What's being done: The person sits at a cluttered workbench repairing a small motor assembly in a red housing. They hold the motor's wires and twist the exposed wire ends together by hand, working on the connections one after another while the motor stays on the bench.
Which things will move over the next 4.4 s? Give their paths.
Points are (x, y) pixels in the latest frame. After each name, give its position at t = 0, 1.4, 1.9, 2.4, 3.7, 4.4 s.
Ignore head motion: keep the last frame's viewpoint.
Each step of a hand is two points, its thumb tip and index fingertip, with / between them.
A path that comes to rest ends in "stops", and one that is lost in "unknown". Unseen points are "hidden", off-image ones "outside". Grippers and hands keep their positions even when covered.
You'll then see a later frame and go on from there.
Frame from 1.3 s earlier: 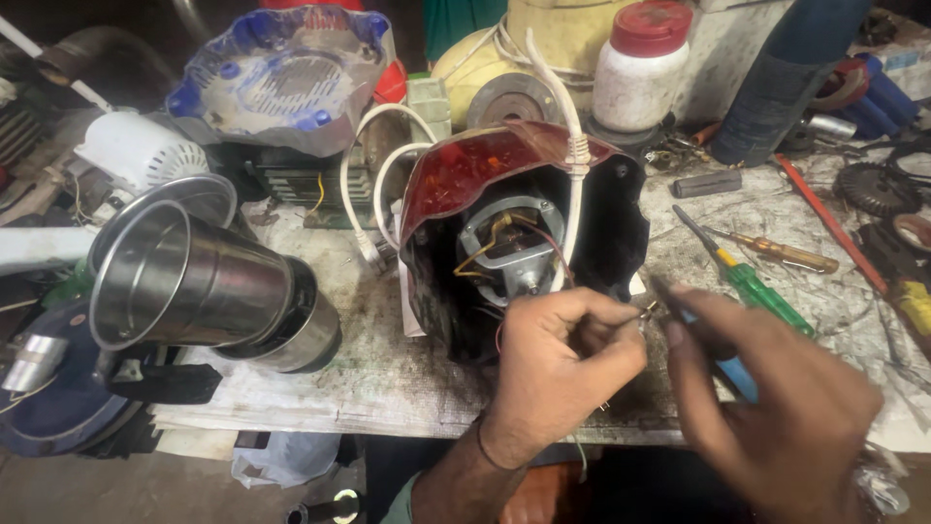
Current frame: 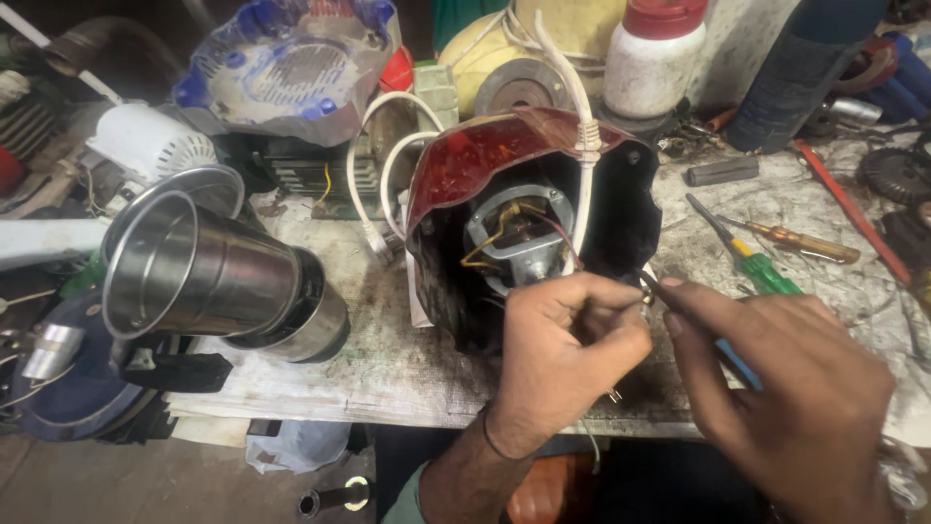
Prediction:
small flat metal file: (659, 290) (663, 293) (662, 293) (676, 302) (683, 283) (669, 302)
right hand: (675, 319)/(676, 277) (674, 325)/(676, 271) (675, 328)/(670, 264) (683, 329)/(688, 269) (702, 318)/(694, 260) (688, 321)/(685, 263)

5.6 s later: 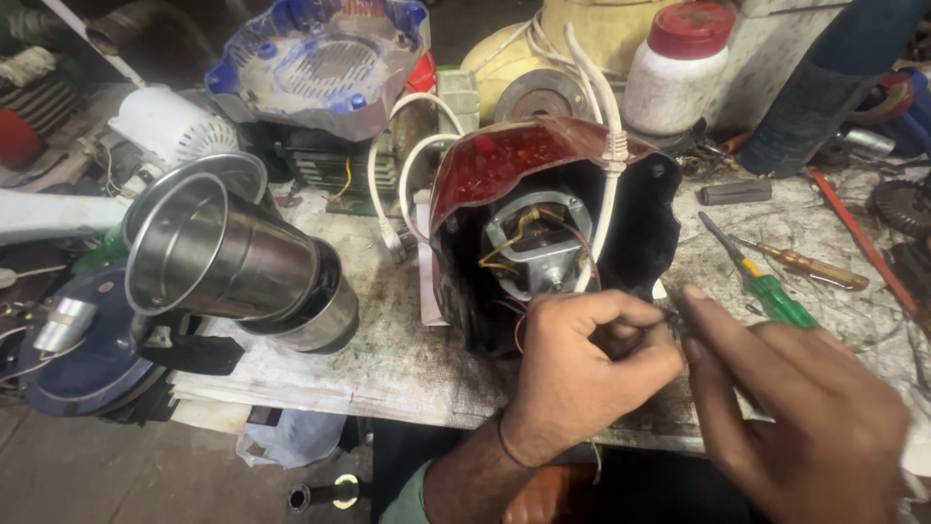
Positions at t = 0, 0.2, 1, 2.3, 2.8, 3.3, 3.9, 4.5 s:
small flat metal file: (679, 314) (697, 301) (706, 290) (677, 302) (692, 300) (700, 290) (702, 297) (681, 309)

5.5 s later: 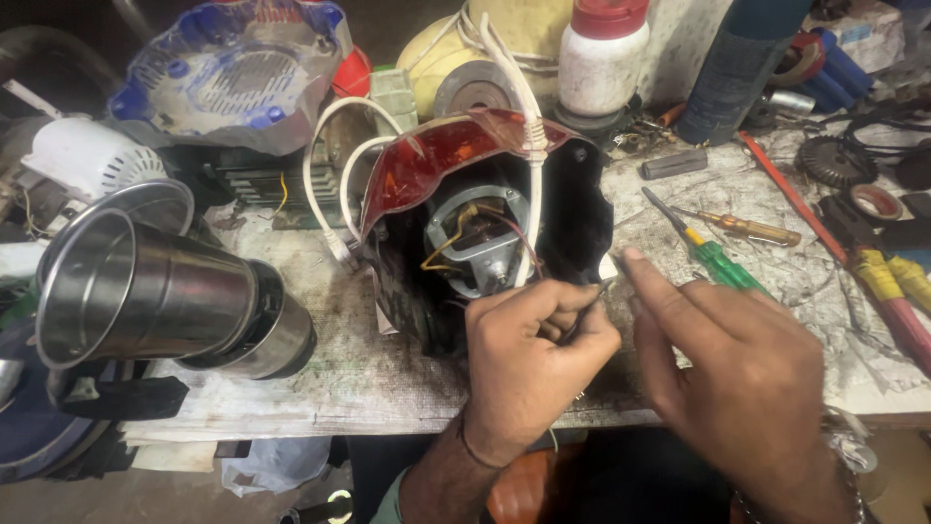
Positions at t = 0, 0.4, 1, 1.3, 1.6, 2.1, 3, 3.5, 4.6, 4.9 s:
small flat metal file: (626, 277) (623, 276) (616, 295) (611, 301) (613, 299) (615, 292) (608, 297) (615, 306) (608, 305) (615, 300)
right hand: (646, 315)/(631, 256) (640, 313)/(627, 256) (629, 325)/(636, 300) (625, 330)/(635, 309) (626, 328)/(638, 309) (629, 321)/(637, 300) (625, 326)/(632, 300) (625, 322)/(633, 292) stops

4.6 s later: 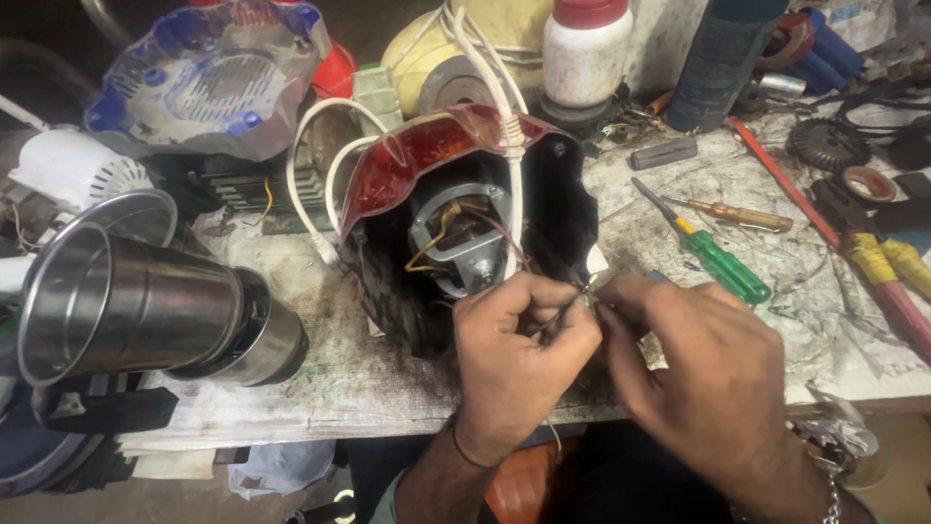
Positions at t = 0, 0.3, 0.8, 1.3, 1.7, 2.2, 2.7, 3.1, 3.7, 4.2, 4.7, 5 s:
small flat metal file: (598, 300) (604, 295) (594, 296) (594, 300) (599, 297) (648, 271) (630, 288) (604, 298) stops
left hand: (585, 305)/(575, 303) (588, 306)/(579, 299) (582, 302)/(571, 293) (577, 301)/(568, 296) (584, 302)/(571, 294) (574, 292)/(602, 272) (571, 301)/(580, 285) (576, 303)/(578, 294) (577, 298)/(582, 286) (578, 301)/(585, 288) stops
right hand: (606, 319)/(617, 292) (610, 314)/(620, 289) (604, 318)/(613, 289) (601, 318)/(611, 292) (603, 318)/(613, 284) (651, 298)/(674, 271) (641, 314)/(657, 288) (618, 317)/(626, 292) (622, 319)/(630, 289) stops

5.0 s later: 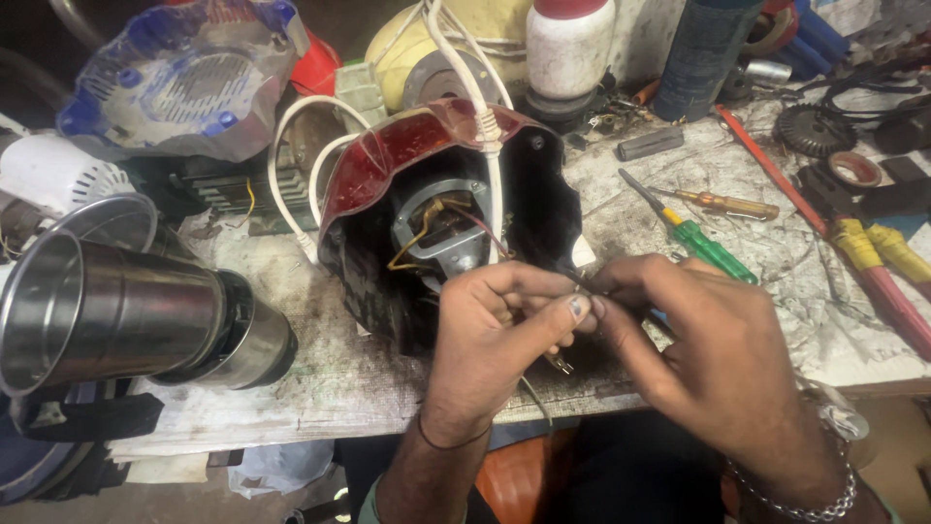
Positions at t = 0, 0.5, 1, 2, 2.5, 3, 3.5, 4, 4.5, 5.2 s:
motor wires with brass terminals: (569, 294) (568, 293) (565, 294) (588, 288) (561, 288) (562, 294) (570, 299) (564, 291) stops
small flat metal file: (588, 287) (588, 292) (584, 289) (629, 255) (607, 271) (585, 287) (591, 293) (593, 292) (598, 290) (607, 273)
left hand: (574, 303)/(575, 288) (573, 302)/(574, 289) (573, 304)/(575, 296) (581, 295)/(606, 275) (568, 295)/(569, 292) (572, 304)/(572, 304) (579, 300)/(570, 300) (580, 296)/(575, 299) (579, 295)/(571, 301) (580, 298)/(569, 309)
right hand: (609, 309)/(610, 278) (608, 309)/(605, 278) (606, 316)/(605, 284) (642, 285)/(654, 259) (622, 303)/(631, 283) (600, 311)/(611, 289) (608, 315)/(617, 299) (616, 316)/(620, 298) (619, 315)/(624, 295) (622, 300)/(630, 285)

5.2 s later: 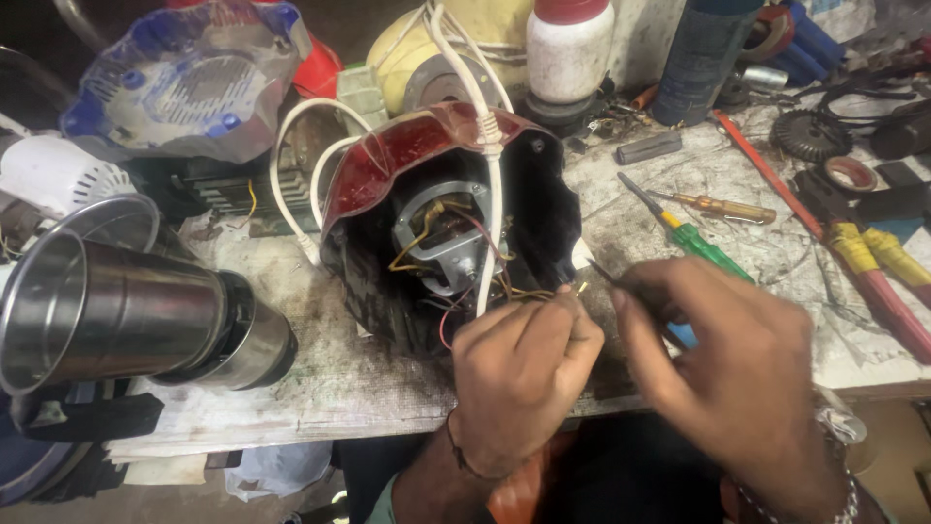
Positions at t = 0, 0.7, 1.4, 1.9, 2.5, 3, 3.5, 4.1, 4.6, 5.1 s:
small flat metal file: (607, 275) (588, 287) (604, 270) (580, 292) (584, 289) (585, 288) (585, 288) (581, 294) (595, 289) (590, 289)
right hand: (621, 301)/(630, 287) (611, 305)/(617, 291) (623, 294)/(632, 281) (604, 319)/(613, 307) (606, 317)/(617, 300) (603, 314)/(614, 300) (602, 313)/(611, 303) (600, 315)/(604, 309) (616, 311)/(629, 296) (612, 312)/(625, 296)

